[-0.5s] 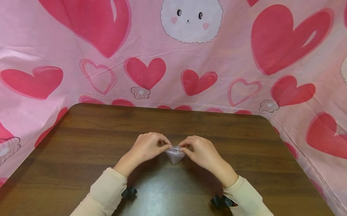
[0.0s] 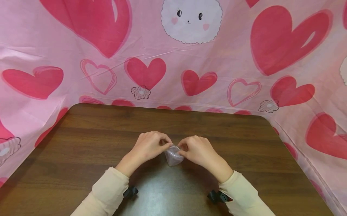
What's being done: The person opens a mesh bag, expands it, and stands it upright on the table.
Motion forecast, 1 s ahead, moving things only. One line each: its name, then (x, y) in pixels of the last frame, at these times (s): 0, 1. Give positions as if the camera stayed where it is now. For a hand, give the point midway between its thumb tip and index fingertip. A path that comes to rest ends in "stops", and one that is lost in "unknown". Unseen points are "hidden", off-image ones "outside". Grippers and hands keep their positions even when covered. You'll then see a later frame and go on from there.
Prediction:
right hand: (177, 152) (185, 155)

